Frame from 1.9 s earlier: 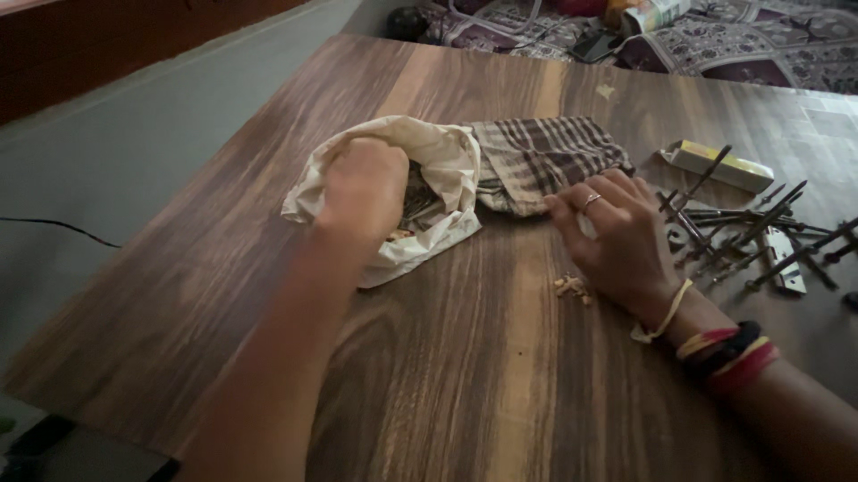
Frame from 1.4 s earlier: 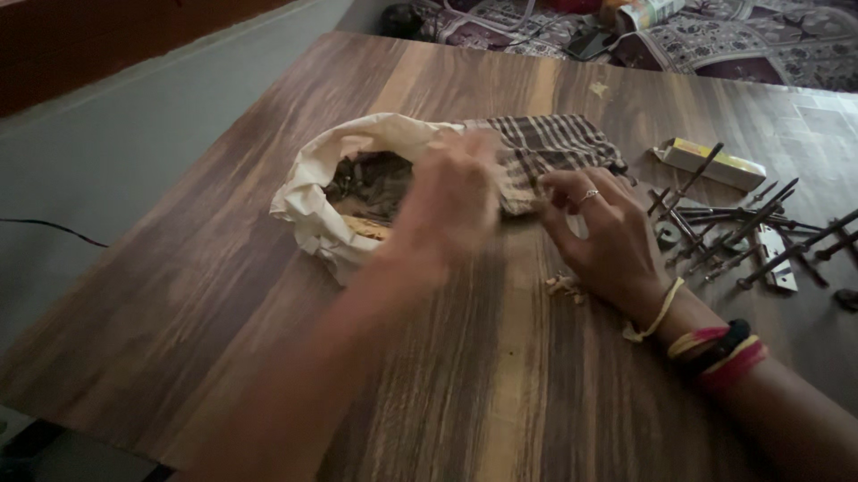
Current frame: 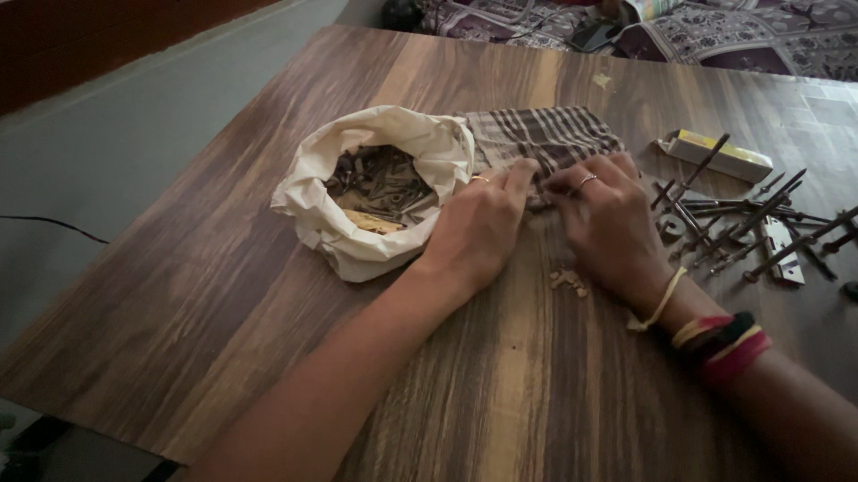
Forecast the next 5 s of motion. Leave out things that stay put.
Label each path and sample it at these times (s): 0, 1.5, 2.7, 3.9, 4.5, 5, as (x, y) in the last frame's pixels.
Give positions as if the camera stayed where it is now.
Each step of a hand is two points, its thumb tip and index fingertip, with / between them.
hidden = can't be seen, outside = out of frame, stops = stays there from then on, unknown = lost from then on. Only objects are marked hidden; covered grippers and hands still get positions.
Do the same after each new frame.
left hand: (510, 195)/(523, 159) (510, 192)/(521, 160) (517, 210)/(517, 156) (522, 209)/(518, 162) (447, 185)/(442, 133) (414, 183)/(415, 182)
right hand: (562, 192)/(555, 185) (545, 208)/(546, 194) (655, 187)/(658, 170) (643, 205)/(661, 208) (524, 211)/(526, 206) (530, 201)/(522, 189)

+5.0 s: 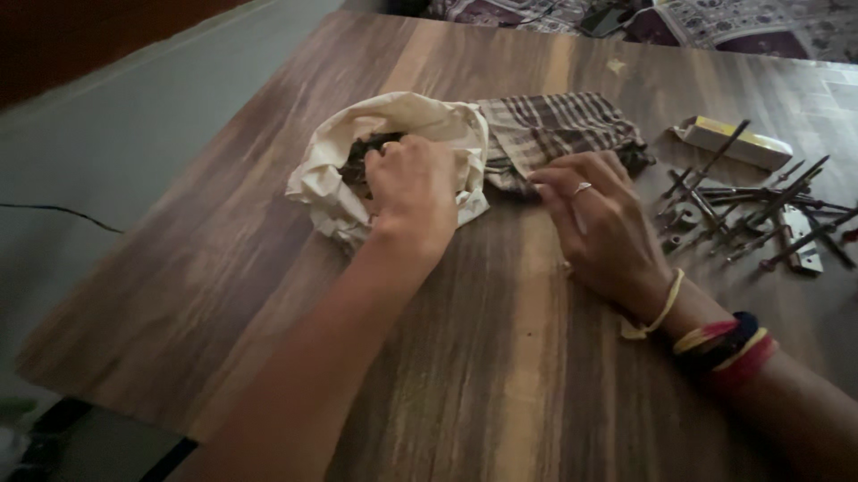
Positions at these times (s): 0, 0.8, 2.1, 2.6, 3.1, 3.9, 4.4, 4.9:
left hand: (426, 173)/(428, 172) (515, 154)/(498, 141) (527, 192)/(537, 170) (521, 199)/(534, 187) (524, 196)/(531, 186) (532, 197)/(531, 188) (529, 203)/(533, 185) (538, 208)/(534, 188)
right hand: (547, 191)/(538, 179) (542, 203)/(554, 174) (578, 181)/(578, 170) (562, 190)/(558, 177) (562, 192)/(553, 183) (573, 176)/(576, 164) (575, 170)/(579, 158) (704, 155)/(707, 147)

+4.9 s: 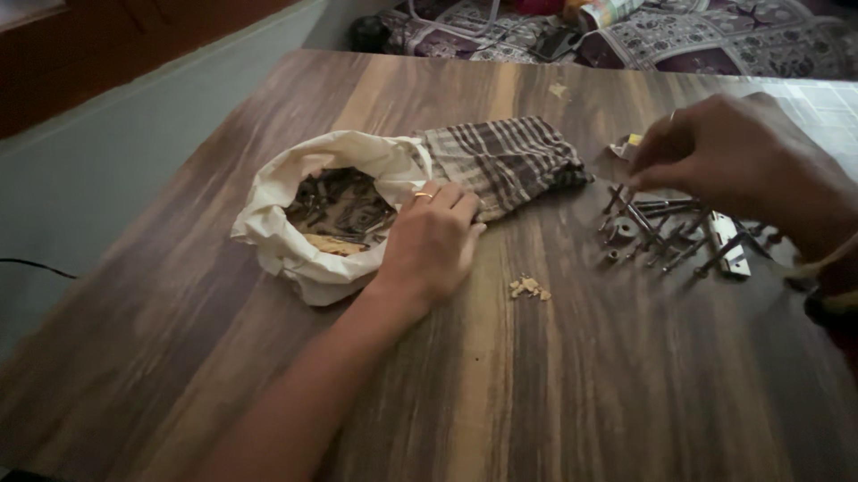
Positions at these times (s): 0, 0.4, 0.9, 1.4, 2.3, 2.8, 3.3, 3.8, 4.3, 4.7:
left hand: (482, 231)/(476, 212) (479, 229)/(475, 209) (475, 229)/(473, 211) (477, 229)/(473, 211) (345, 192)/(344, 184) (353, 181)/(343, 158) (497, 211)/(504, 186) (462, 220)/(477, 188) (491, 197)/(489, 185) (486, 205)/(492, 175)
right hand: (628, 172)/(632, 164) (649, 246)/(645, 238) (646, 255)/(647, 250) (641, 257)/(649, 253) (507, 213)/(506, 206) (517, 205)/(518, 199) (515, 213)/(514, 191) (512, 204)/(510, 193) (510, 192)/(526, 181) (511, 198)/(508, 180)

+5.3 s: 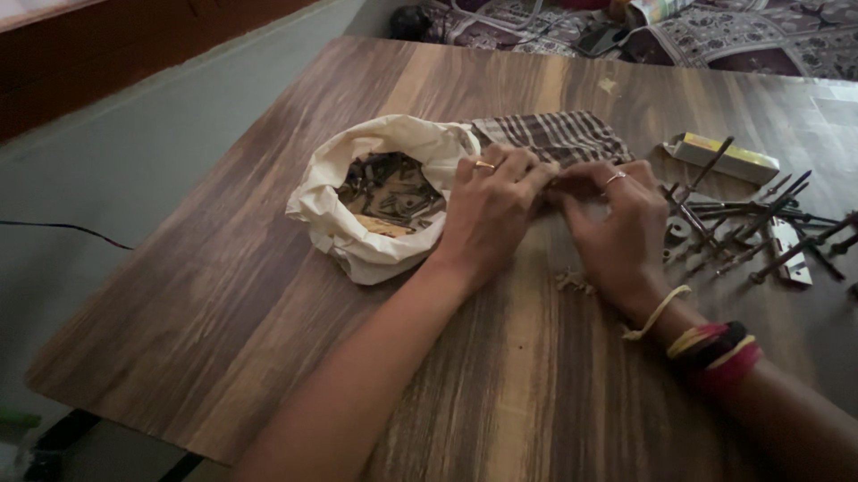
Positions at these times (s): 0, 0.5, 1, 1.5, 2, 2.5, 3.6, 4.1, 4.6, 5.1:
left hand: (533, 191)/(550, 162) (548, 191)/(548, 170) (543, 190)/(536, 175) (559, 211)/(553, 174) (542, 201)/(544, 183) (538, 188)/(537, 169) (540, 196)/(533, 170) (538, 193)/(531, 170) (538, 193)/(531, 168) (455, 211)/(438, 139)
right hand: (561, 194)/(566, 170) (566, 187)/(566, 179) (580, 176)/(583, 171) (577, 178)/(583, 164) (559, 196)/(562, 184) (573, 171)/(576, 165) (678, 161)/(668, 153) (669, 164)/(664, 156) (674, 162)/(666, 151) (531, 213)/(517, 197)

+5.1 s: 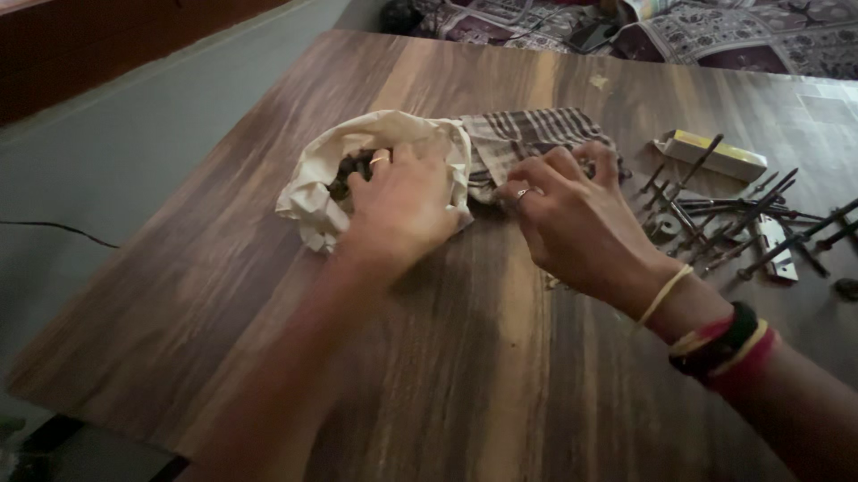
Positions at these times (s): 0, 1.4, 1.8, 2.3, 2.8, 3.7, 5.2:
brown checked cloth: (536, 150) (516, 174) (539, 168) (536, 166) (518, 197) (502, 197) (512, 200)
left hand: (446, 213)/(428, 141) (411, 160)/(397, 161) (387, 183)/(394, 175) (386, 171)/(387, 173) (409, 184)/(395, 176) (401, 180)/(402, 174) (494, 200)/(514, 167)
right hand: (522, 213)/(508, 198) (545, 215)/(540, 226) (493, 202)/(489, 185) (494, 207)/(495, 195) (470, 223)/(468, 203) (480, 223)/(462, 214) (519, 196)/(521, 180)

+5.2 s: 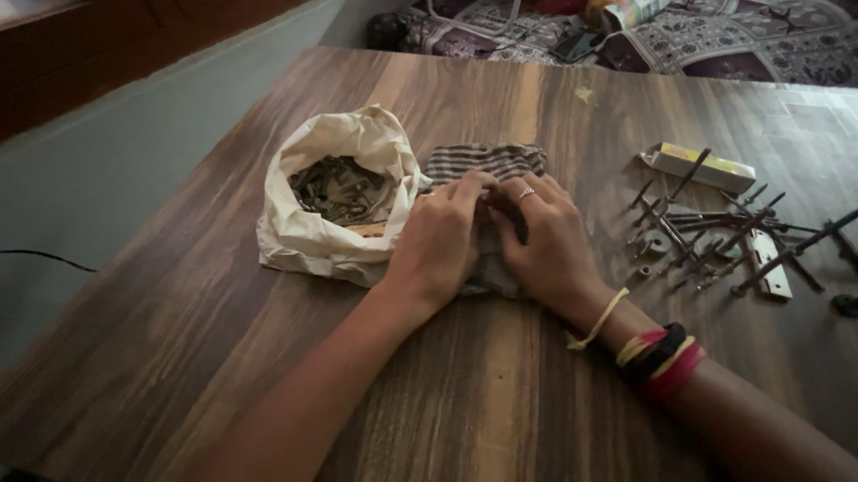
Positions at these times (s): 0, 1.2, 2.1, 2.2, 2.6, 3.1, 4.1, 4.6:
long dark bolt: hidden (842, 180) (773, 159) (771, 156) (752, 167) (717, 158) (623, 194) (623, 202)
right hand: (497, 211)/(498, 196) (679, 139)/(685, 126) (805, 136)/(801, 134) (803, 130)/(794, 130) (787, 140)/(792, 135) (757, 135)/(767, 129) (635, 169)/(627, 175) (628, 186)/(635, 182)

